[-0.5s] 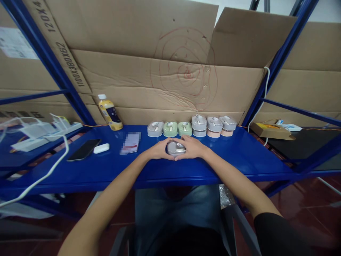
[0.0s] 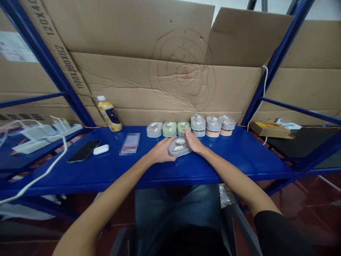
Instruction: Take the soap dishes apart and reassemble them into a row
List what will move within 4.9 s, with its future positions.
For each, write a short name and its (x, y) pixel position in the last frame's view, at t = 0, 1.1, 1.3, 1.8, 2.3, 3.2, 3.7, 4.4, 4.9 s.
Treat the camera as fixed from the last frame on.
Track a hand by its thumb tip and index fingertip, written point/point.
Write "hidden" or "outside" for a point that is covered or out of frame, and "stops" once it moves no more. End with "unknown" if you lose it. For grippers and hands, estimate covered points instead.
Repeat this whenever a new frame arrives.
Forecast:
gray soap dish: (180, 146) (185, 122) stops
gray soap dish: (155, 129) (155, 129) (155, 129) (153, 135) (149, 137) stops
green soap dish: (169, 129) (169, 129) (169, 129) (169, 129) (170, 130) (182, 150) (172, 131) (180, 147) (180, 149)
clear soap dish lid: hidden hidden hidden hidden hidden (185, 139) (198, 124) (183, 143) (181, 147)
left hand: (176, 157)/(176, 136) (184, 133)/(175, 119) (167, 132)/(163, 121) (161, 137)/(152, 130) (177, 141)/(175, 130) (179, 160)/(179, 136) (168, 140)/(171, 136) (182, 160)/(172, 133) (183, 163)/(177, 137)
right hand: (186, 131)/(181, 129) (207, 118)/(198, 121) (205, 119)/(197, 123) (201, 121)/(195, 126) (199, 122)/(194, 127) (186, 148)/(185, 135) (196, 126)/(195, 124) (185, 155)/(179, 137) (183, 159)/(175, 142)

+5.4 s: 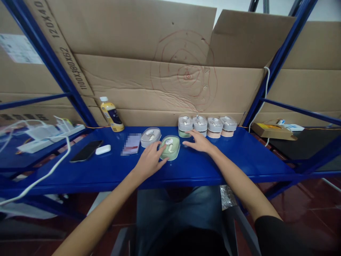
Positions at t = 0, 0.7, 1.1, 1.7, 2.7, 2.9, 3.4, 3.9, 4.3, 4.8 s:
gray soap dish: (151, 137) (149, 137) (159, 141) (182, 145) (155, 146) (150, 155) (149, 154) (177, 147) (180, 146) (179, 145)
green soap dish: (170, 147) (172, 129) stops
clear soap dish lid: hidden hidden hidden (183, 143) (204, 143) (205, 144) (202, 141) (201, 127) (182, 143) (180, 143)
cream soap dish base: hidden hidden hidden (188, 155) (182, 151) stops
left hand: (168, 157)/(169, 146) (167, 139)/(161, 126) (158, 151)/(155, 138) (181, 158)/(179, 137) (153, 151)/(154, 147) (148, 163)/(148, 156) (145, 164)/(145, 156) (173, 153)/(175, 146) (179, 156)/(176, 138) (179, 156)/(173, 133)
right hand: (183, 144)/(183, 133) (186, 135)/(185, 137) (184, 138)/(184, 137) (183, 153)/(182, 134) (203, 150)/(202, 137) (205, 155)/(202, 139) (201, 150)/(199, 136) (197, 130)/(202, 121) (184, 150)/(182, 135) (181, 154)/(174, 139)

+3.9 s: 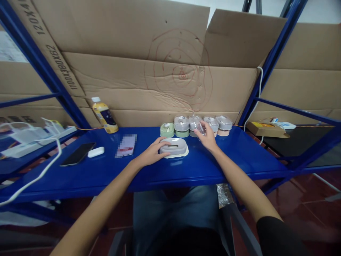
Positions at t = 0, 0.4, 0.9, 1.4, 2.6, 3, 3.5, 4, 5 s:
gray soap dish: (173, 146) (177, 146) (176, 145) (175, 145) (175, 147) (162, 150) (155, 141) (167, 122) (168, 123)
clear soap dish lid: (198, 126) (178, 142) (177, 143) (176, 143) (176, 146) hidden hidden hidden hidden
left hand: (170, 153)/(172, 145) (176, 156)/(173, 138) (176, 155)/(170, 133) (176, 156)/(170, 133) (175, 157)/(172, 138) (164, 161)/(160, 146) (160, 151)/(149, 140) (175, 125)/(163, 120) (174, 129)/(165, 119)
right hand: (194, 130)/(198, 121) (181, 150)/(179, 134) (178, 153)/(171, 138) (178, 154)/(170, 139) (177, 155)/(173, 138) (173, 150)/(173, 137) (181, 137)/(180, 132) (231, 117)/(233, 117) (186, 143)/(187, 146)

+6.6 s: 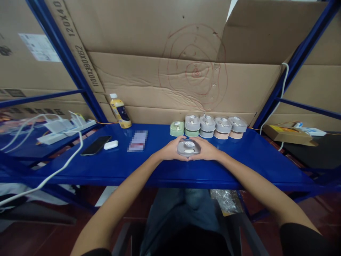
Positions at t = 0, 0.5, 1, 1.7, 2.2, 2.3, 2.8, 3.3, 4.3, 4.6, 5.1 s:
gray soap dish: (189, 147) (188, 147) (171, 139) (188, 148) (188, 148) (188, 148) (189, 150) (188, 150) (183, 147) (160, 144) (163, 128)
clear soap dish lid: (189, 146) (207, 137) (206, 141) (204, 133) (190, 145) (190, 145) (191, 147) (190, 147) (184, 145) hidden hidden
left hand: (188, 162)/(187, 138) (186, 151)/(188, 148) (170, 141)/(169, 141) (186, 155)/(188, 145) (188, 159)/(182, 131) (189, 159)/(183, 131) (190, 161)/(185, 133) (188, 162)/(186, 137) (180, 155)/(182, 140) (163, 151)/(156, 143) (166, 131)/(159, 124)
right hand: (189, 161)/(188, 139) (204, 145)/(205, 136) (207, 148)/(206, 139) (202, 136)/(200, 127) (190, 156)/(186, 138) (189, 156)/(185, 139) (191, 158)/(185, 140) (192, 160)/(186, 140) (190, 155)/(191, 132) (189, 149)/(189, 135) (190, 150)/(188, 139)

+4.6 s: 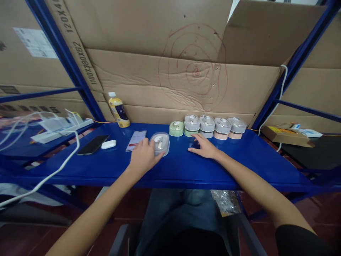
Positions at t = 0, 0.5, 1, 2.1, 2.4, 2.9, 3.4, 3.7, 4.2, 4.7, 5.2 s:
gray soap dish: (192, 122) (192, 122) (192, 122) (192, 122) (192, 122) (192, 122) (192, 122) (192, 122) (192, 122) (192, 122) (196, 132)
gray soap dish: (160, 144) (163, 127) stops
green soap dish: (176, 128) (176, 128) (177, 132) (190, 148) (172, 122) (189, 149) (189, 149) (182, 148) (178, 129) stops
clear soap dish lid: hidden hidden hidden (207, 126) (207, 125) (195, 139) (189, 147) (181, 145) hidden hidden hidden
left hand: (163, 150)/(155, 143) (166, 131)/(159, 123) (183, 148)/(180, 134) (185, 154)/(187, 150) (166, 132)/(170, 129) (186, 159)/(186, 141) (187, 163)/(186, 138) (177, 159)/(178, 141) (180, 134)/(175, 129) (196, 132)/(196, 120) (194, 143)/(198, 130)
right hand: (189, 149)/(189, 135) (189, 150)/(188, 139) (191, 146)/(190, 139) (204, 134)/(205, 123) (206, 131)/(206, 122) (195, 151)/(191, 132) (190, 161)/(184, 142) (189, 153)/(187, 135) (196, 139)/(195, 133) (195, 139)/(194, 136) (207, 127)/(207, 123)

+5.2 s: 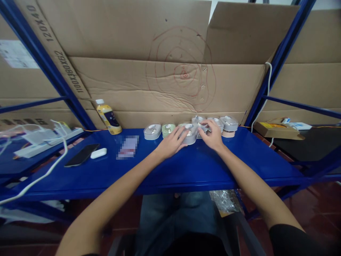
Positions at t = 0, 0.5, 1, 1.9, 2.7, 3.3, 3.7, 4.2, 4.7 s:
gray soap dish: (188, 134) (186, 152) (180, 153) (165, 141) (178, 152) (168, 140) (152, 123) (153, 125) (154, 125)
green soap dish: (180, 135) (180, 135) (180, 135) (180, 135) (180, 135) (180, 135) (179, 131) (180, 140) (175, 148)
clear soap dish lid: hidden (187, 149) (191, 137) (199, 134) (180, 149) hidden hidden hidden hidden
left hand: (188, 145)/(191, 132) (176, 162)/(184, 148) (177, 163)/(179, 140) (164, 148)/(164, 143) (179, 165)/(176, 139) (169, 150)/(163, 133) (158, 127)/(145, 120) (160, 129)/(144, 120) (159, 133)/(146, 122)
right hand: (199, 128)/(198, 124) (187, 163)/(182, 142) (187, 145)/(187, 133) (195, 135)/(195, 132) (179, 163)/(176, 142) (182, 148)/(184, 133) (181, 147)/(182, 132) (182, 145)/(183, 134) (181, 152)/(181, 138)

